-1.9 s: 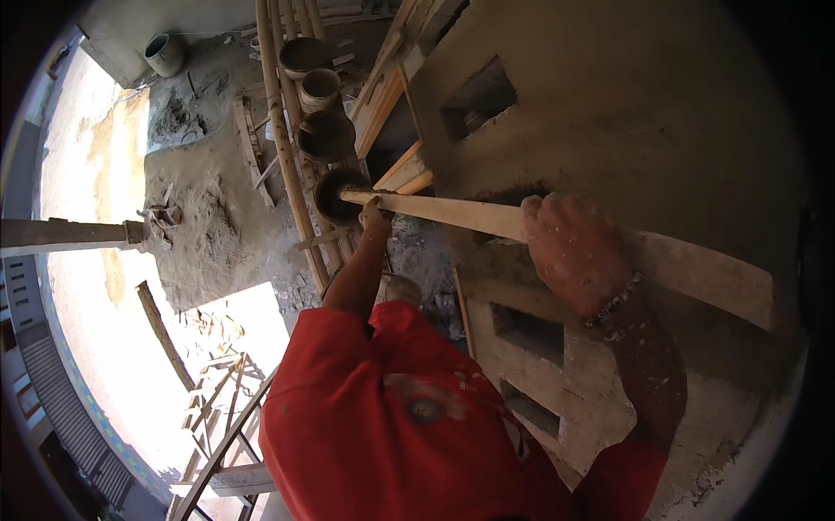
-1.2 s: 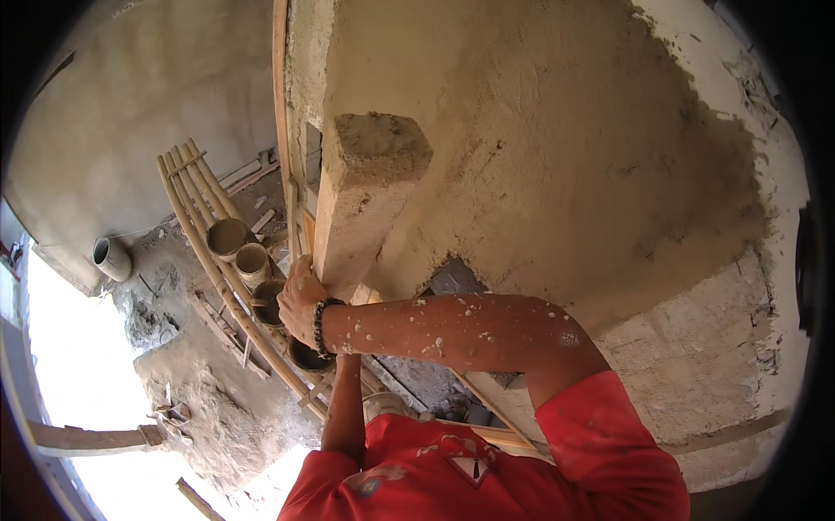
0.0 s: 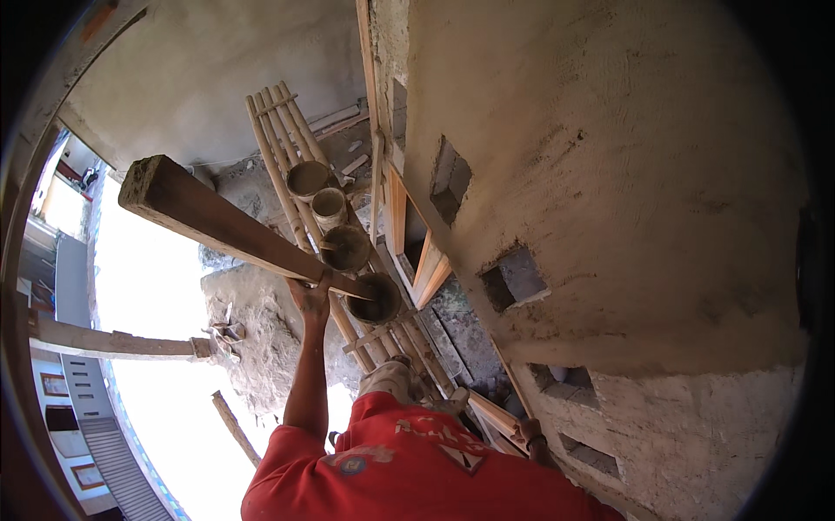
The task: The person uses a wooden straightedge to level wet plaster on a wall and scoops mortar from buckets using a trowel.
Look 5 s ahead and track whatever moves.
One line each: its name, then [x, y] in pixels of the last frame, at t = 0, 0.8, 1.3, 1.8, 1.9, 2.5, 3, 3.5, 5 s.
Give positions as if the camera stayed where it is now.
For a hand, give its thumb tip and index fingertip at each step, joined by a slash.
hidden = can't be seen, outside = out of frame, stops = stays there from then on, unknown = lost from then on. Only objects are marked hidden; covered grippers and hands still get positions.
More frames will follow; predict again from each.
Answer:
long wooden straightedge: [267, 251] [260, 290] [291, 294] [303, 337] [302, 340] [285, 320] [290, 317] [312, 265] [309, 261]
wooden-handled trowel: [330, 246] [330, 246] [330, 246] [352, 251] [357, 252] [390, 258] [355, 299] [378, 322] [375, 268]
left hand: [329, 272]/[300, 262] [301, 284]/[283, 270] [274, 305]/[261, 294] [228, 346]/[233, 344] [226, 350]/[233, 348] [274, 326]/[251, 316] [295, 319]/[276, 312] [275, 287]/[263, 254] [211, 246]/[209, 189]
right hand: [517, 422]/[515, 428] [457, 356]/[450, 354] [376, 276]/[373, 268] [330, 248]/[323, 241] [334, 248]/[327, 242] [406, 262]/[399, 264] [398, 342]/[388, 320] [393, 344]/[388, 329] [382, 300]/[380, 284]

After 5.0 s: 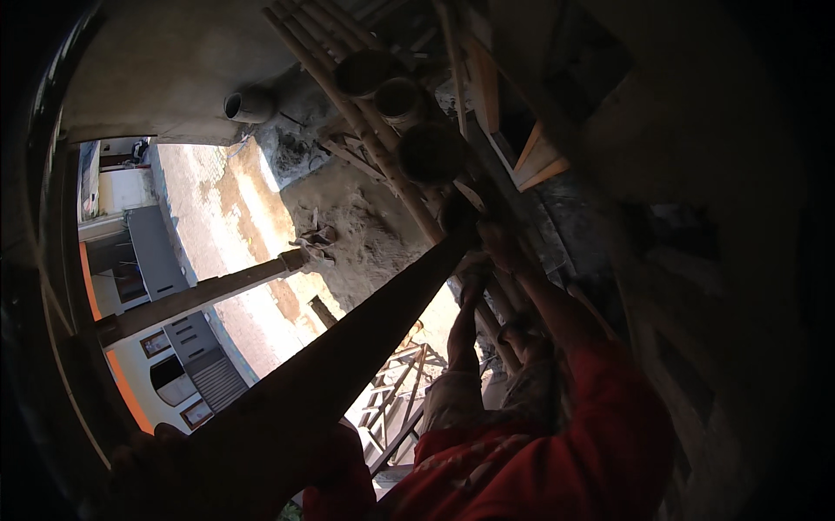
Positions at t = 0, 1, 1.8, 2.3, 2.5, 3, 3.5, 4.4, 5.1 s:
long wooden straightedge: [333, 365] [232, 331] [169, 340] [187, 372] [137, 339] [209, 481] [68, 424] [151, 329] [123, 130]
wooden-handled trowel: [470, 198] [503, 224] [443, 274] [494, 209] [524, 268] [512, 299] [508, 239] [498, 250] [575, 314]
left hand: outside/[82, 490] [90, 397]/[65, 291] [86, 338]/[29, 329] unknown
right hand: [482, 243]/[479, 220] [521, 259]/[521, 242] [427, 292]/[450, 260] [472, 238]/[480, 231] [529, 283]/[530, 258] [534, 306]/[519, 272] [517, 253]/[508, 230] [494, 260]/[494, 238] [569, 322]/[578, 303]

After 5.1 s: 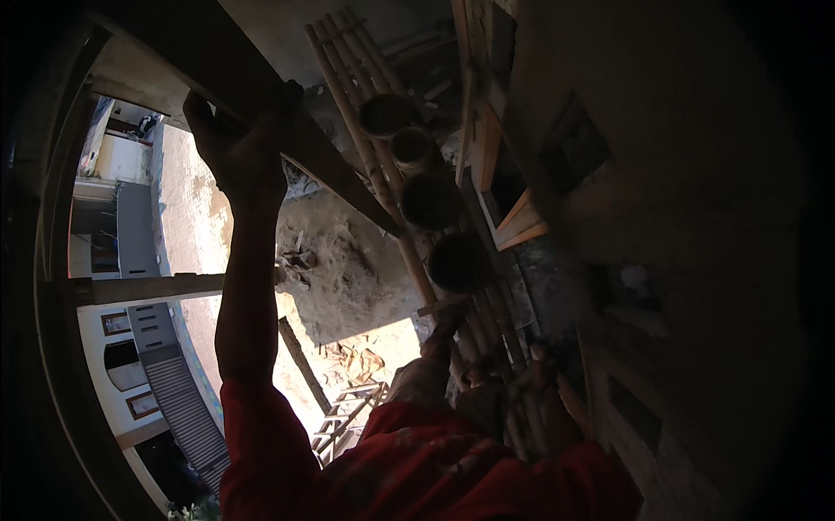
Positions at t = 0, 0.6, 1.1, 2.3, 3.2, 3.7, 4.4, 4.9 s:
long wooden straightedge: [274, 111] [306, 136] [389, 330] [529, 386] [376, 437] [641, 472] [593, 501] outside
wooden-handled trowel: [538, 354] [555, 367] [547, 379] [556, 408] [457, 285] [479, 268] stops
left hand: [282, 96]/[228, 73] [332, 134]/[271, 87] [460, 381]/[442, 309] [552, 446]/[554, 423] [478, 458]/[460, 430] [608, 484]/[614, 452] [556, 381]/[551, 389] [581, 396]/[587, 398]
right hand: [531, 364]/[541, 347] [533, 394]/[538, 386] [531, 416]/[531, 410] [552, 458]/[544, 460] [493, 346]/[495, 321] [560, 476]/[584, 455] outside outside

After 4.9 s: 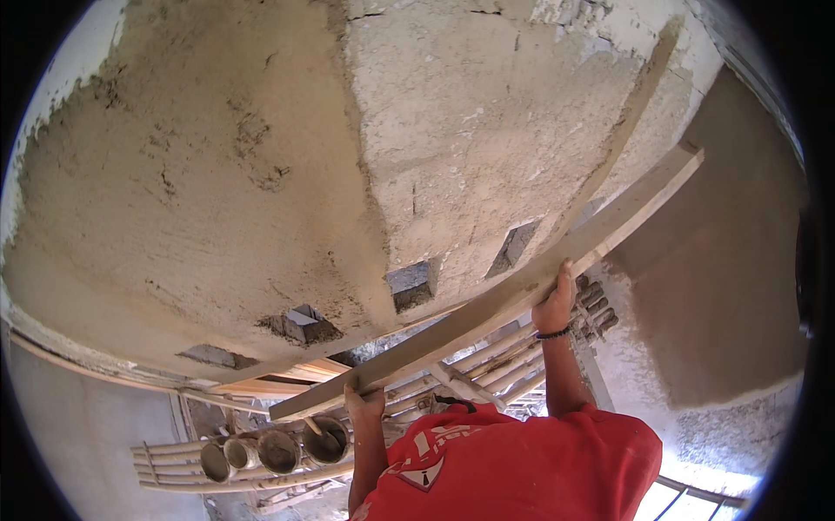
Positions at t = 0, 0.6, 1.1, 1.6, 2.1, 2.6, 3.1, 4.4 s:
long wooden straightedge: [476, 319] [409, 274] [379, 257] [384, 271] [345, 266] [327, 258] [314, 239] [262, 189]
left hand: [347, 378]/[353, 370] [257, 332]/[264, 325] [266, 298]/[274, 294] [289, 307]/[296, 305] [255, 294]/[256, 296] [242, 288]/[242, 294] [219, 274]/[222, 280] [171, 216]/[169, 235]
right hand: [563, 268]/[548, 255] [529, 224]/[523, 218] [521, 219]/[523, 205] [531, 213]/[529, 207] [539, 202]/[535, 195] [540, 190]/[532, 186] [540, 175]/[530, 172] [531, 169]/[550, 151]

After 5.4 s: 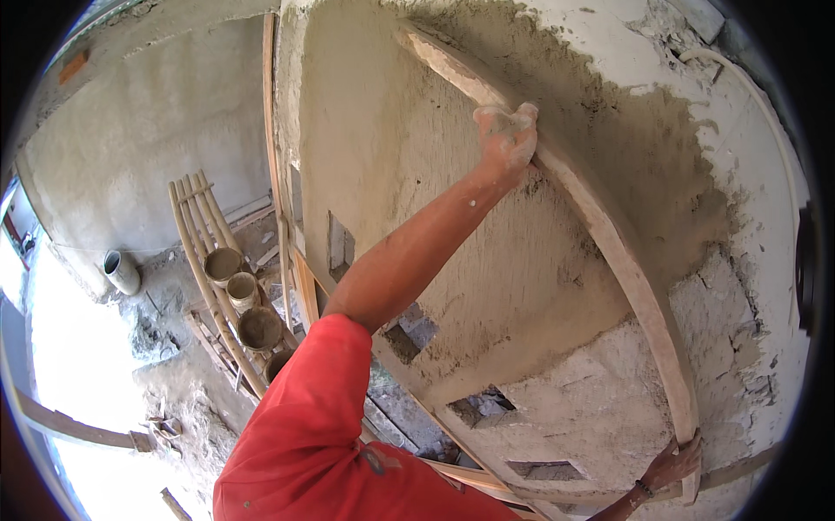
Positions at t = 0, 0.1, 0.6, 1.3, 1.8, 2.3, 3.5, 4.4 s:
long wooden straightedge: [603, 228] [596, 246] [614, 231] [610, 250] [617, 247] [633, 240] [646, 276] [584, 272]
left hand: [529, 110]/[521, 131] [531, 128]/[527, 149] [541, 110]/[533, 130] [546, 132]/[543, 149] [563, 128]/[533, 134] [584, 121]/[552, 125] [575, 129]/[573, 137] [531, 185]/[521, 194]
right hand: [681, 439]/[701, 433] [678, 444]/[697, 438] [685, 440]/[704, 433] [680, 448]/[698, 443] [682, 448]/[701, 442] [697, 448]/[714, 441] [695, 460]/[714, 452] [678, 454]/[698, 448]

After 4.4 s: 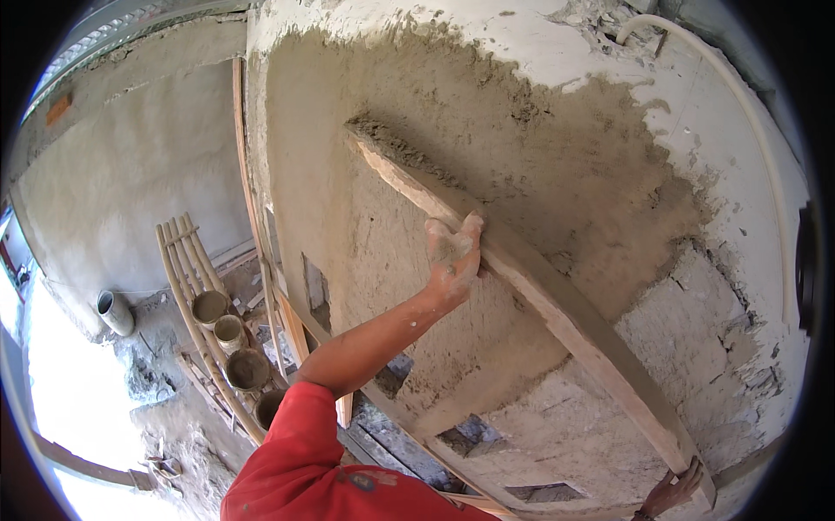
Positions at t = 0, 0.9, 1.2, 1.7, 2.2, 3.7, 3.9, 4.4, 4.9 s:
long wooden straightedge: [548, 293] [546, 323] [509, 380] [470, 390] [495, 317] [492, 302] [513, 266] [535, 282] [597, 221]
left hand: [474, 211]/[468, 221] [459, 233]/[461, 237] [435, 311]/[427, 312] [394, 325]/[392, 324] [420, 238]/[411, 245] [409, 218]/[407, 227] [429, 175]/[422, 184] [463, 196]/[453, 211] [505, 122]/[482, 133]
right hand: [681, 464]/[702, 454] [668, 468]/[687, 458] [621, 489]/[639, 478] [584, 487]/[604, 470] [628, 469]/[647, 455] [638, 459]/[655, 439] [646, 454]/[670, 434] [655, 458]/[677, 443] [695, 445]/[715, 428]

